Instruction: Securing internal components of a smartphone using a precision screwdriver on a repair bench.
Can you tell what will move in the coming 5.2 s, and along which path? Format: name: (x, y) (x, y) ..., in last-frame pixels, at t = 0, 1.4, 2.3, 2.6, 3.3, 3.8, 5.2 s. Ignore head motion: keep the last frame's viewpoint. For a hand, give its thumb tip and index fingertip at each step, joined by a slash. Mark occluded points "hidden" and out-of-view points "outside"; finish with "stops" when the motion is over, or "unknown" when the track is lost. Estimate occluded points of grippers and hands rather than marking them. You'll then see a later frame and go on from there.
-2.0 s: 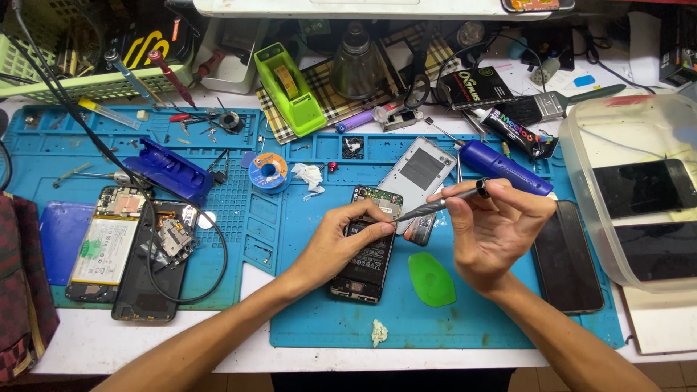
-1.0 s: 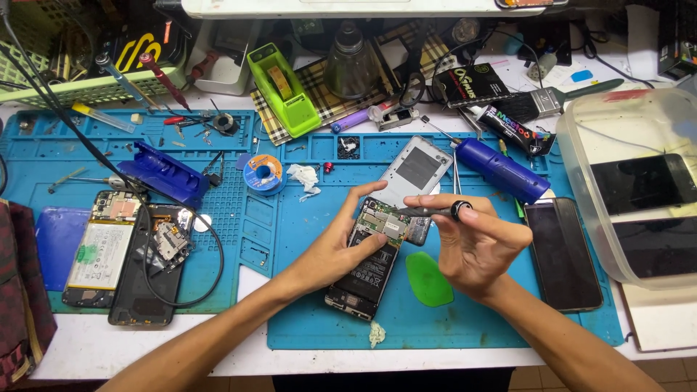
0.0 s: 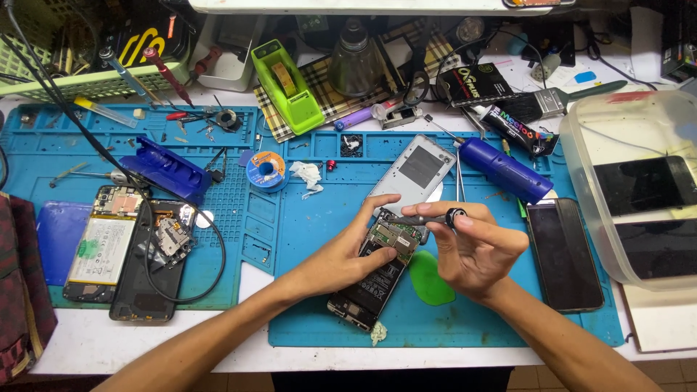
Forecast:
opened smartphone with black battery: (375, 270) (367, 270) (372, 248) (369, 240) (366, 241) (366, 242) (372, 246)
gray precision screwdriver: (427, 219) (348, 211) (457, 182) (445, 193) (441, 195) (450, 202) (441, 203)
left hand: (397, 256)/(406, 196) (382, 250)/(396, 182) (396, 233)/(400, 223) (396, 234)/(391, 214) (390, 218)/(391, 215) (391, 218)/(391, 214) (393, 230)/(383, 180)
right hand: (431, 222)/(462, 221) (377, 245)/(375, 241) (481, 173)/(515, 158) (465, 180)/(502, 172) (460, 189)/(495, 176) (473, 194)/(508, 189) (452, 206)/(502, 205)

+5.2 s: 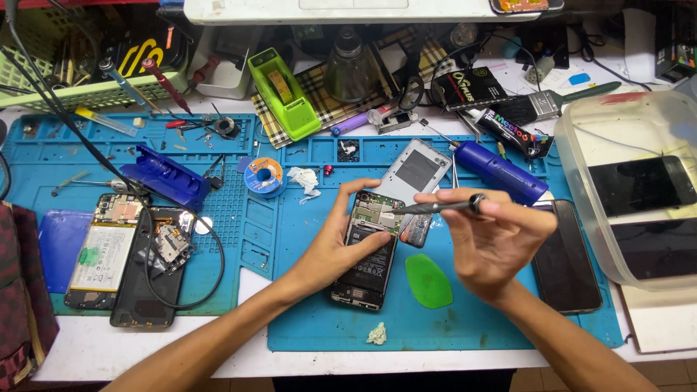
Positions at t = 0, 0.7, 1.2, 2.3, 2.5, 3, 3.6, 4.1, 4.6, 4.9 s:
gray precision screwdriver: (435, 207) (412, 212) (406, 202) (425, 185) (425, 185) (423, 189) (414, 201) (413, 210) stops
left hand: (389, 234)/(378, 185) (392, 245)/(386, 180) (391, 244)/(384, 176) (392, 247)/(384, 179) (392, 247)/(384, 179) (392, 247)/(384, 180) (379, 230)/(380, 182) (366, 224)/(377, 185) (366, 225)/(380, 186) (366, 227)/(394, 203)
right hand: (446, 210)/(493, 209) (419, 220)/(453, 212) (420, 194)/(451, 173) (435, 181)/(470, 166) (434, 181)/(470, 167) (432, 187)/(469, 174) (416, 206)/(451, 203) (418, 214)/(456, 213) (418, 220)/(456, 220) (417, 219)/(454, 219)

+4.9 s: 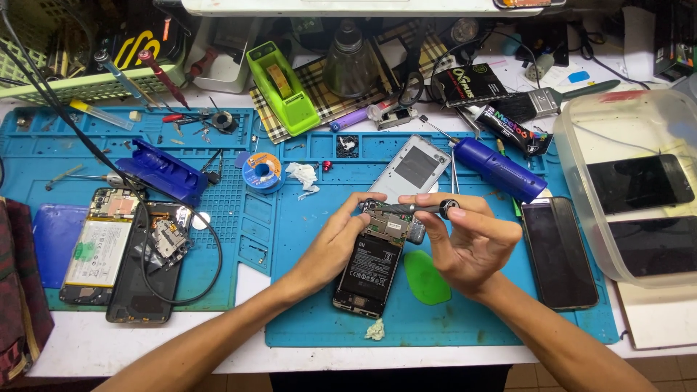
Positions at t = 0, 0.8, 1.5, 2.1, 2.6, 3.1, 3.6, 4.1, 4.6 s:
gray precision screwdriver: (414, 208) (413, 209) (409, 218) stops
left hand: (365, 222)/(394, 199) (368, 212)/(398, 203) (378, 225)/(393, 196) (378, 226)/(392, 196) (380, 224)/(396, 197) (368, 216)/(394, 200) (369, 216)/(398, 204) (369, 218)/(392, 219) (374, 221)/(400, 218)
right hand: (417, 215)/(455, 214) (419, 216)/(455, 215) (415, 228)/(448, 228) (407, 227)/(435, 224) (407, 225)/(438, 222) (407, 224)/(436, 223) (409, 228)/(439, 226) stops

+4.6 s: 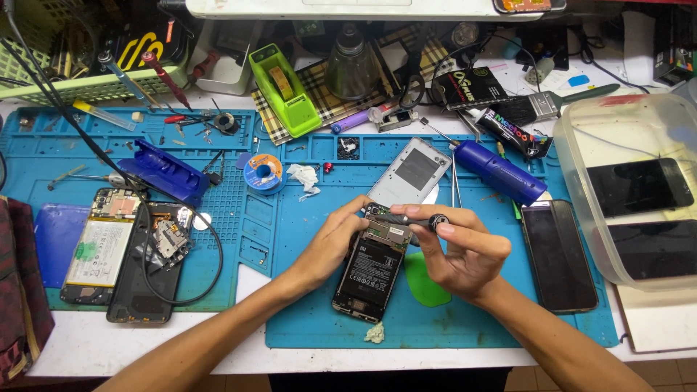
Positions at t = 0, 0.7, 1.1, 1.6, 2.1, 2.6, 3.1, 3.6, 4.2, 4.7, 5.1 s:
gray precision screwdriver: (409, 220) (408, 220) (425, 193) (424, 183) (423, 184) (424, 183) (421, 194) (423, 194) (429, 197) stops
right hand: (412, 228)/(444, 226) (412, 226)/(442, 226) (444, 184)/(476, 170) (446, 168)/(473, 151) (445, 168)/(471, 151) (450, 168)/(477, 152) (437, 186)/(473, 169) (441, 183)/(474, 168) (451, 188)/(484, 178) (443, 189)/(478, 175) (450, 188)/(485, 177)

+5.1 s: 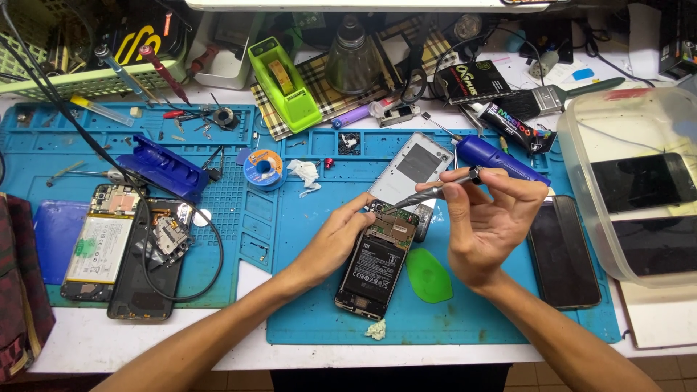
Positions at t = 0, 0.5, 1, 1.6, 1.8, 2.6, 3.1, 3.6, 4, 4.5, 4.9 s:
opened smartphone with black battery: (377, 259) (376, 260) (377, 259) (377, 259) (377, 259) (378, 259) (384, 258) (382, 258) (378, 250) (376, 244) (376, 243)
gray precision screwdriver: (435, 192) (433, 191) (432, 190) (440, 189) (441, 190) (443, 193) (428, 212) (432, 211) (445, 194) (433, 198) (435, 196)
left hand: (373, 213)/(402, 211) (375, 217)/(404, 209) (386, 225)/(396, 191) (385, 217)/(391, 212) (385, 217)/(390, 213) (393, 233)/(388, 232) (402, 269)/(397, 263) (403, 257)/(399, 251) (395, 230)/(393, 225) (387, 219)/(389, 214) (388, 218)/(391, 215)
right hand: (452, 184)/(488, 173) (452, 181)/(483, 168) (451, 176)/(484, 164) (459, 174)/(494, 166) (461, 175)/(497, 169) (461, 182)/(498, 175) (433, 214)/(469, 218) (442, 211)/(478, 217) (475, 177)/(506, 172) (452, 185)/(481, 175) (457, 180)/(487, 170)

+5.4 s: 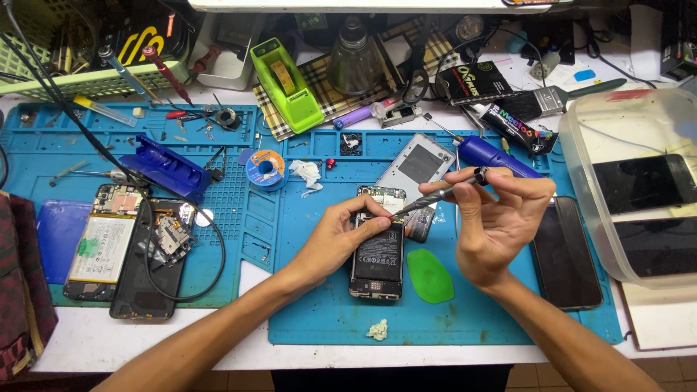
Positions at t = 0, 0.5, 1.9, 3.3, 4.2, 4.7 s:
opened smartphone with black battery: (378, 244) (378, 243) (378, 256) (376, 265) stops
gray precision screwdriver: (440, 195) (440, 195) (435, 204) (419, 216) (413, 213) (414, 205)
left hand: (389, 219)/(391, 215) (390, 220)/(391, 218) (389, 226)/(390, 191) (393, 230)/(404, 213) stops
right hand: (463, 180)/(493, 171) (464, 181)/(495, 172) (446, 205)/(482, 202) (416, 221)/(457, 218) (410, 220)/(443, 215) (418, 209)/(441, 200)

